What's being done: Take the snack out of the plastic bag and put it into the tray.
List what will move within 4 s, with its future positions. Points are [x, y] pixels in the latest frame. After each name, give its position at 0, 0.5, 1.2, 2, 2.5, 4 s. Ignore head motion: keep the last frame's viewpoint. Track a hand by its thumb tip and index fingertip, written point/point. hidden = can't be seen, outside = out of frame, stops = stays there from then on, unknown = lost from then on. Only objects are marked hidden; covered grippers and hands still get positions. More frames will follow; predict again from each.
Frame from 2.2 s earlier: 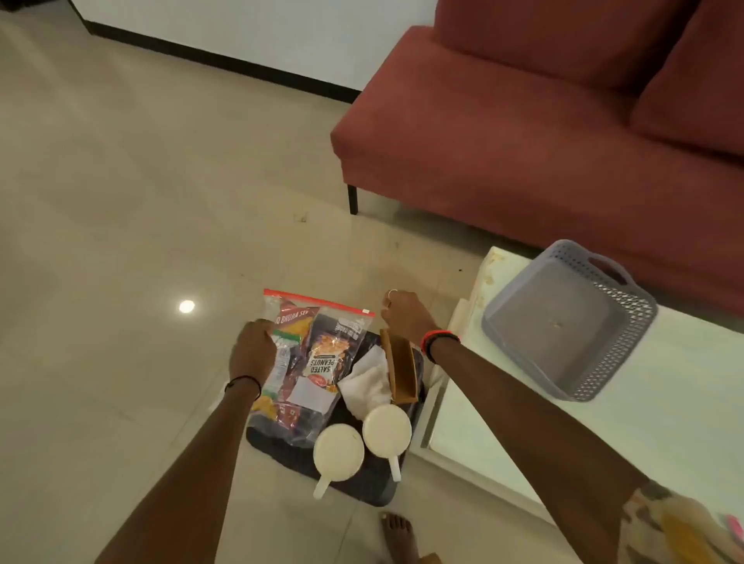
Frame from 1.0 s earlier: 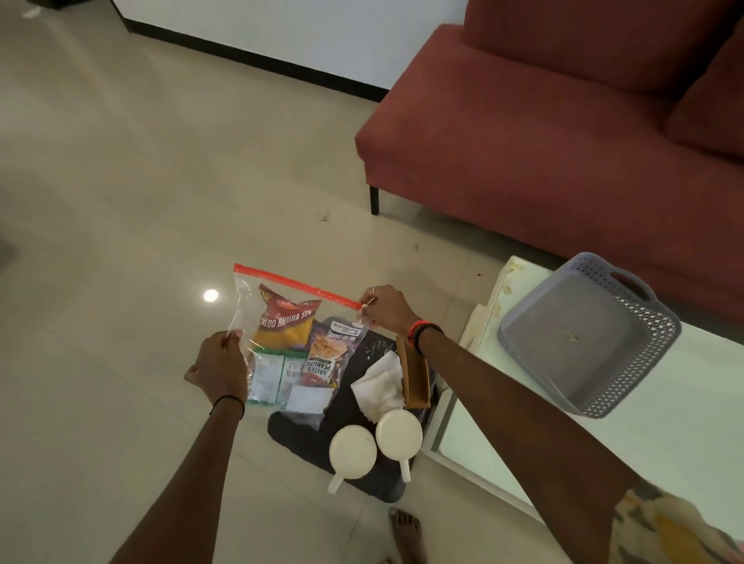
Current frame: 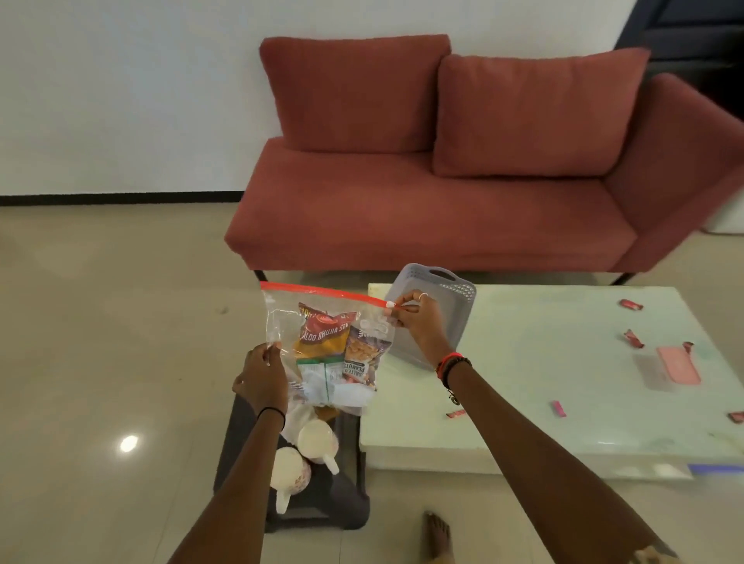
clear zip bag with red seal: [327, 347] [428, 322] [531, 292] [533, 282] [529, 279] [529, 270]
purple salted peanuts packet: [364, 355] [463, 337] [545, 310] [560, 294] [563, 291] [566, 273]
red and yellow snack packet: [323, 333] [423, 321] [527, 290] [521, 294] [516, 293] [523, 287]
green and white snack packet: [322, 380] [437, 356] hidden hidden [548, 301] [554, 282]
left hand: [271, 345]/[270, 349] [383, 327]/[384, 340] [527, 255]/[529, 245] [541, 245]/[529, 246] [497, 249]/[489, 253] [513, 241]/[508, 244]
right hand: [388, 310]/[397, 306] [488, 281]/[485, 278] [540, 260]/[537, 258] [549, 247]/[547, 245] [572, 231]/[569, 227] [571, 213]/[567, 210]

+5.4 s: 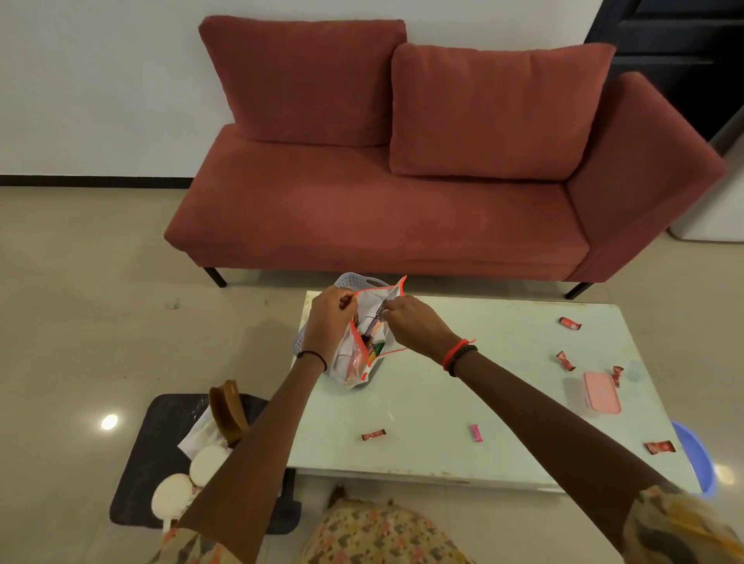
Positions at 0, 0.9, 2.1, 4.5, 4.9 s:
clear zip bag with red seal: [363, 337] [333, 323] [295, 259] [341, 310] [327, 310]
purple salted peanuts packet: hidden hidden [372, 251] [351, 275] [351, 275]
red and yellow snack packet: [359, 347] [330, 328] [287, 264] hidden [324, 323]
green and white snack packet: [374, 349] [346, 333] [301, 270] hidden [343, 321]
left hand: [354, 297]/[354, 301] [320, 283]/[319, 283] [272, 235]/[272, 237] [327, 282]/[327, 280] [313, 277]/[311, 276]
right hand: [401, 322]/[388, 322] [347, 309]/[349, 315] [388, 244]/[387, 246] unknown

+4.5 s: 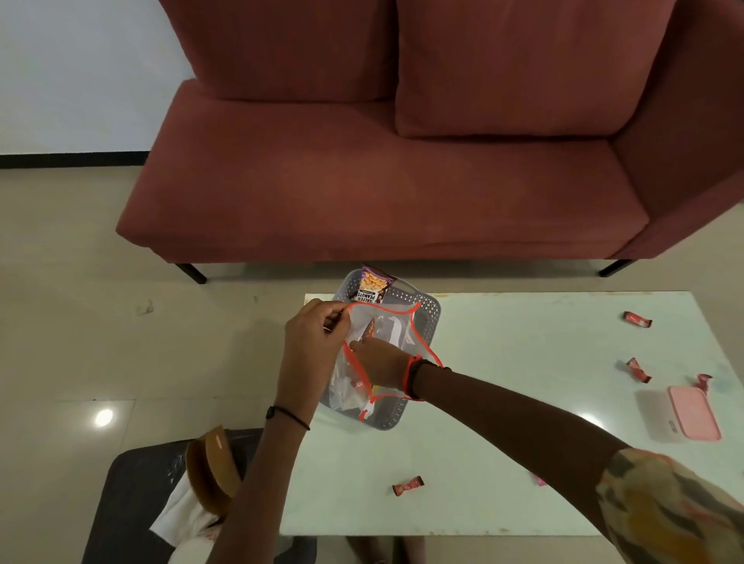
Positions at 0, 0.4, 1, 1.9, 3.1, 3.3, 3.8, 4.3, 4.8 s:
clear zip bag with red seal: [370, 355] [348, 354] [316, 300] [309, 286] [321, 315] [327, 337] [388, 369] [379, 367] [298, 331]
red and yellow snack packet: hidden [342, 366] [381, 205] [407, 299] [407, 293] stops
red and yellow snack packet: hidden hidden [310, 311] [314, 293] [311, 324] [318, 346] [372, 389] [365, 380] [304, 328]
green and white snack packet: hidden [373, 369] [323, 316] [326, 302] [327, 328] [337, 346] [355, 366] [377, 390] [328, 359]
left hand: [345, 313]/[344, 307] [322, 305]/[319, 301] [282, 264]/[282, 265] [277, 255]/[277, 252] [288, 288]/[288, 287] [302, 299]/[298, 297] [358, 327]/[357, 319] [344, 321]/[338, 312] [275, 291]/[276, 292]

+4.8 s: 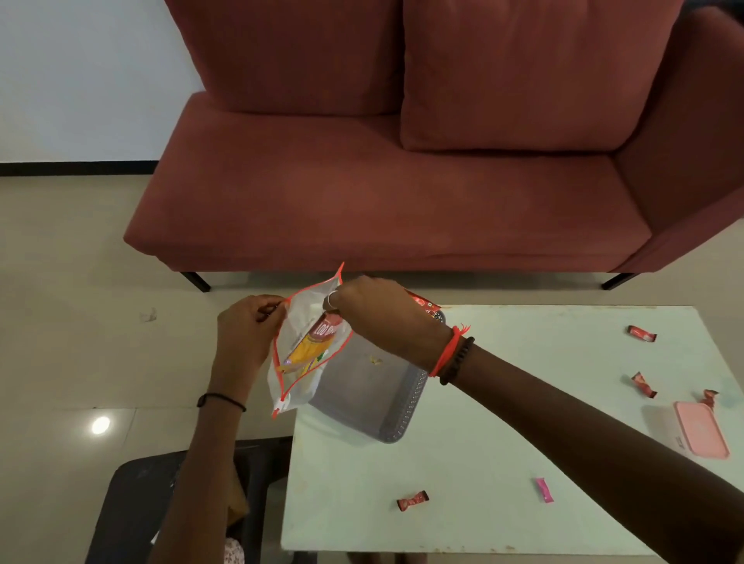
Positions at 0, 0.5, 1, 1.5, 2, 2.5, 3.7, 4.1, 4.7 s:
clear zip bag with red seal: [307, 343] [270, 330] [238, 305] [241, 307] [245, 309] [248, 318] [277, 329] [361, 346] [399, 374]
red and yellow snack packet: [314, 340] [350, 242] [380, 312] [370, 319] [364, 309] [361, 312] hidden [370, 314] [370, 314]
green and white snack packet: [337, 372] [294, 344] [254, 318] [258, 315] [261, 313] [268, 326] [288, 336] [345, 382] [337, 337]
left hand: [284, 303]/[285, 303] [243, 295]/[245, 296] [207, 272]/[208, 270] [213, 280]/[212, 274] [222, 284]/[222, 280] [224, 292]/[223, 286] [260, 290]/[261, 287] [329, 313]/[332, 308] [371, 338]/[366, 325]
right hand: [342, 301]/[328, 302] [383, 238]/[381, 233] [385, 295]/[380, 299] [360, 295]/[361, 298] [363, 289]/[365, 282] [374, 284]/[367, 280] [296, 307]/[292, 314] unknown

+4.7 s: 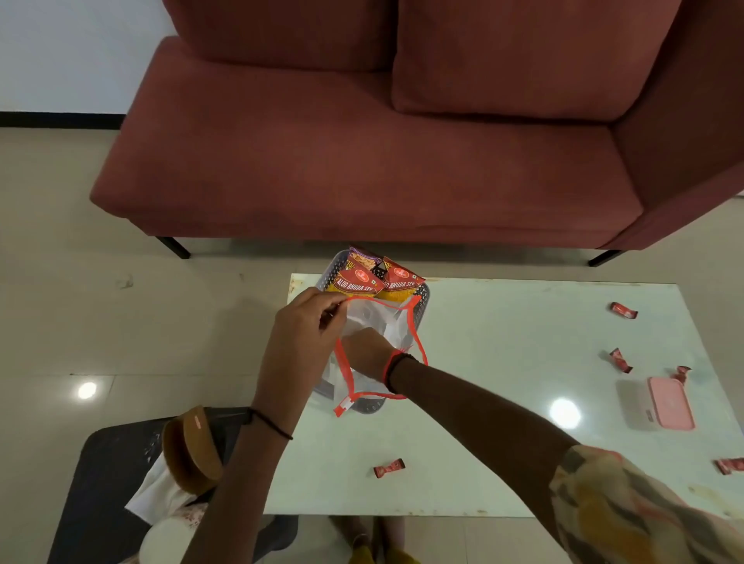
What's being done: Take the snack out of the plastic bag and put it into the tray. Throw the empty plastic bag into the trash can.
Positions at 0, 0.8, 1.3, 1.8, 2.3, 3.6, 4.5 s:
clear zip bag with red seal: [374, 347] [266, 316] [246, 292] [255, 290] [257, 283] [335, 353] [516, 558]
green and white snack packet: [310, 309] [297, 241] [398, 292] [388, 306] stops
left hand: [345, 309]/[341, 295] [227, 249]/[228, 245] [207, 253]/[205, 248] [205, 260]/[206, 252] [212, 255]/[214, 247] [276, 334]/[275, 332] [391, 490]/[380, 474]
right hand: [353, 350]/[350, 341] [334, 214]/[321, 210] [416, 274]/[410, 276] [404, 289]/[398, 288] [404, 284]/[400, 283] [366, 344]/[362, 316] [550, 510]/[542, 471]

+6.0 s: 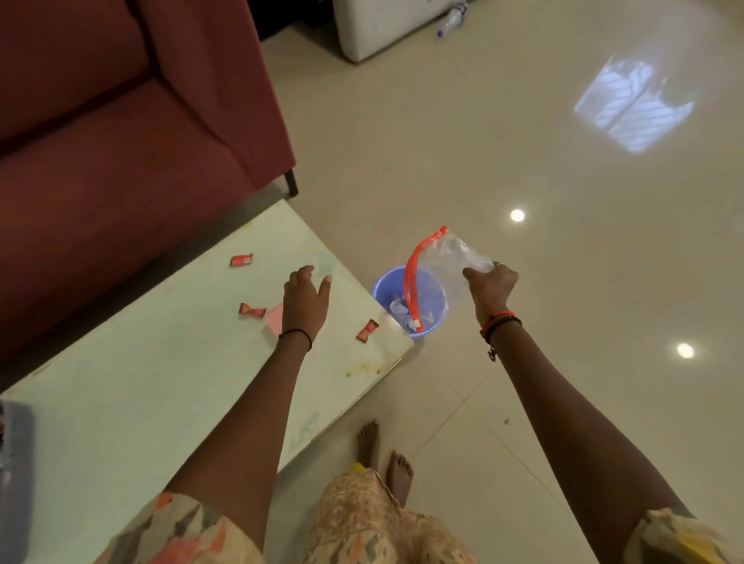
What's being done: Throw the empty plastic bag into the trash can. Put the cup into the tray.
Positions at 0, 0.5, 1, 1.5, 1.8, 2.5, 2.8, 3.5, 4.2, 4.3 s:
clear zip bag with red seal: [442, 273] [418, 282] [400, 303] [405, 305] [405, 305] [405, 305] [405, 305] hidden hidden hidden
left hand: [327, 278]/[312, 271] [378, 240]/[368, 230] [377, 246]/[370, 236] [375, 241]/[367, 233] [364, 251]/[353, 243] [253, 359]/[243, 351] [144, 470]/[138, 459] outside outside outside
right hand: [466, 273]/[475, 271] [436, 288]/[435, 283] [416, 309]/[412, 301] [417, 286]/[412, 284] [408, 276]/[403, 270] [323, 344]/[314, 331] [234, 422]/[225, 408] outside outside outside

